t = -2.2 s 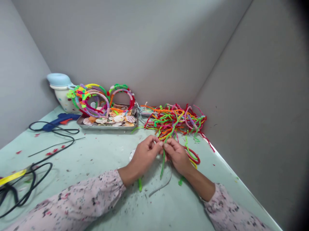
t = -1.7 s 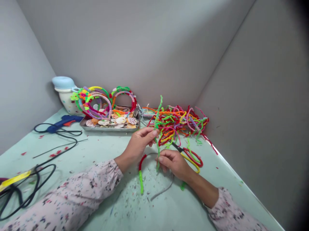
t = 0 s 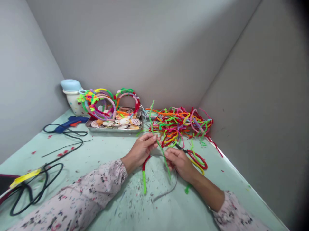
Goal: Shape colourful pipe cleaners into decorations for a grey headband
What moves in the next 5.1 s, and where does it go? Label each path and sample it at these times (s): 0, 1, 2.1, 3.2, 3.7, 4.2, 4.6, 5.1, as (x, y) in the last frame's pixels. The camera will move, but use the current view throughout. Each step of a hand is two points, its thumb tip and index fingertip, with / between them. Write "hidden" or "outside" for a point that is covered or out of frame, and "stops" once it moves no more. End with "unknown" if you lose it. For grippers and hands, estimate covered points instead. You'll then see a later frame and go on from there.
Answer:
long green pipe cleaner: (157, 141) (159, 144) (161, 147) (163, 149) (164, 152) (166, 155) (170, 157) (167, 158)
left hand: (157, 137)/(156, 137) (157, 137)/(155, 135) (155, 135)/(153, 135) (151, 134)/(150, 134) (148, 132)/(146, 132) (152, 134)/(151, 135) (157, 138)/(154, 138) (153, 135)/(151, 137)
right hand: (165, 152)/(168, 162) (167, 153)/(171, 163) (168, 152)/(167, 159) (171, 156)/(171, 162) (170, 158)/(169, 166) (171, 158)/(171, 168) (169, 154)/(166, 162) (168, 155)/(165, 165)

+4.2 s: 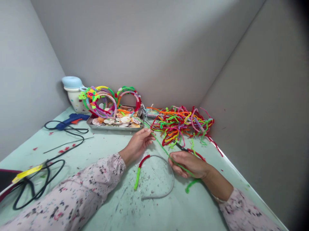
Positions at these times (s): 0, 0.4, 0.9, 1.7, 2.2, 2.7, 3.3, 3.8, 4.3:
long green pipe cleaner: (166, 152) (170, 155) (167, 155) (169, 157) (169, 159) stops
left hand: (152, 132)/(152, 133) (157, 135)/(155, 136) (154, 133)/(151, 134) (161, 138)/(157, 140) (160, 137)/(156, 139) (157, 134)/(154, 136) (153, 132)/(150, 134) (151, 130)/(150, 134) (149, 128)/(147, 132)
right hand: (171, 156)/(171, 166) (170, 151)/(166, 159) (168, 153)/(166, 162) (167, 151)/(164, 159) (166, 153)/(165, 161) (167, 153)/(165, 161) (167, 155)/(166, 164) (167, 157)/(167, 166) (167, 158)/(168, 166)

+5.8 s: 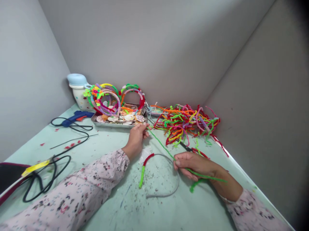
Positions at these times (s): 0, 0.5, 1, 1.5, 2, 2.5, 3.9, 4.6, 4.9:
long green pipe cleaner: (176, 162) (186, 168) (189, 168) stops
left hand: (148, 124)/(150, 126) (161, 131)/(164, 132) (157, 131)/(158, 133) (156, 129)/(157, 130) (157, 128)/(156, 132) (158, 128)/(156, 134) (156, 126)/(156, 134) (161, 131)/(159, 135) (159, 131)/(158, 132)
right hand: (175, 163)/(177, 170) (174, 151)/(171, 160) (174, 153)/(173, 165) (175, 151)/(173, 162) (176, 152)/(176, 164) (176, 153)/(176, 164) (176, 152)/(176, 164) stops

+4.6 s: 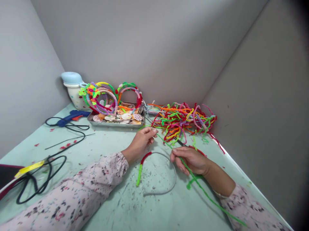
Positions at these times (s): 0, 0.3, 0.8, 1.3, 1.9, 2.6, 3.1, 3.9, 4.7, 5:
long green pipe cleaner: (186, 166) (185, 166) (185, 166) (185, 166) (185, 166) (183, 166) (180, 162) (178, 161) stops
left hand: (158, 131)/(157, 134) (157, 131)/(156, 132) (157, 130)/(157, 132) (155, 128)/(154, 131) (155, 128)/(155, 130) (158, 132)/(159, 130) (154, 128)/(154, 129) (152, 127)/(149, 129) (150, 125)/(148, 126) (146, 124)/(147, 126)
right hand: (172, 150)/(172, 161) (172, 152)/(171, 163) (172, 152)/(170, 163) (172, 151)/(169, 161) (171, 151)/(169, 162) (172, 150)/(168, 159) (172, 152)/(169, 160) (171, 155)/(169, 163) (173, 156)/(170, 164) (173, 157)/(171, 164)

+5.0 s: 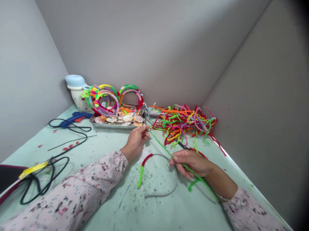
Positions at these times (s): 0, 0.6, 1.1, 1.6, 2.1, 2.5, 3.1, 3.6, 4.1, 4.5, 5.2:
long green pipe cleaner: (177, 161) (178, 162) (175, 157) (173, 156) (171, 152) (168, 147) (162, 143) (161, 141) (160, 138) (159, 139) (157, 137)
left hand: (147, 125)/(148, 127) (146, 127)/(148, 127) (159, 132)/(160, 133) (162, 135)/(161, 139) (157, 130)/(157, 132) (156, 129)/(154, 132) (155, 127)/(157, 131) (153, 127)/(152, 132) (152, 126)/(151, 131) (154, 127)/(155, 131) (155, 127)/(157, 129)
right hand: (174, 158)/(172, 166) (174, 158)/(173, 167) (173, 153)/(170, 160) (173, 153)/(169, 161) (173, 153)/(169, 160) (173, 151)/(169, 158) (173, 151)/(168, 158) (173, 153)/(168, 159) stops

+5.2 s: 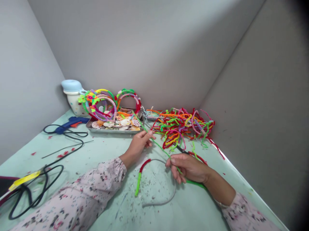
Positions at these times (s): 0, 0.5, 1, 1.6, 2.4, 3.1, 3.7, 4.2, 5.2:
long green pipe cleaner: (155, 142) (154, 140) (155, 140) (168, 138) (172, 136) (176, 133) (152, 124) (193, 140) (195, 136)
left hand: (153, 133)/(155, 134) (157, 139)/(158, 136) (157, 138)/(157, 135) (160, 139)/(161, 140) (173, 164)/(168, 163) (173, 164)/(169, 165) (167, 165)/(166, 167) (170, 160)/(170, 163) (168, 159)/(173, 161)
right hand: (171, 160)/(168, 166) (171, 159)/(167, 164) (171, 162)/(168, 169) (174, 153)/(170, 159) (168, 156)/(165, 155) (171, 157)/(168, 155) (166, 166)/(161, 163) (180, 145)/(177, 145) (182, 140)/(181, 148)

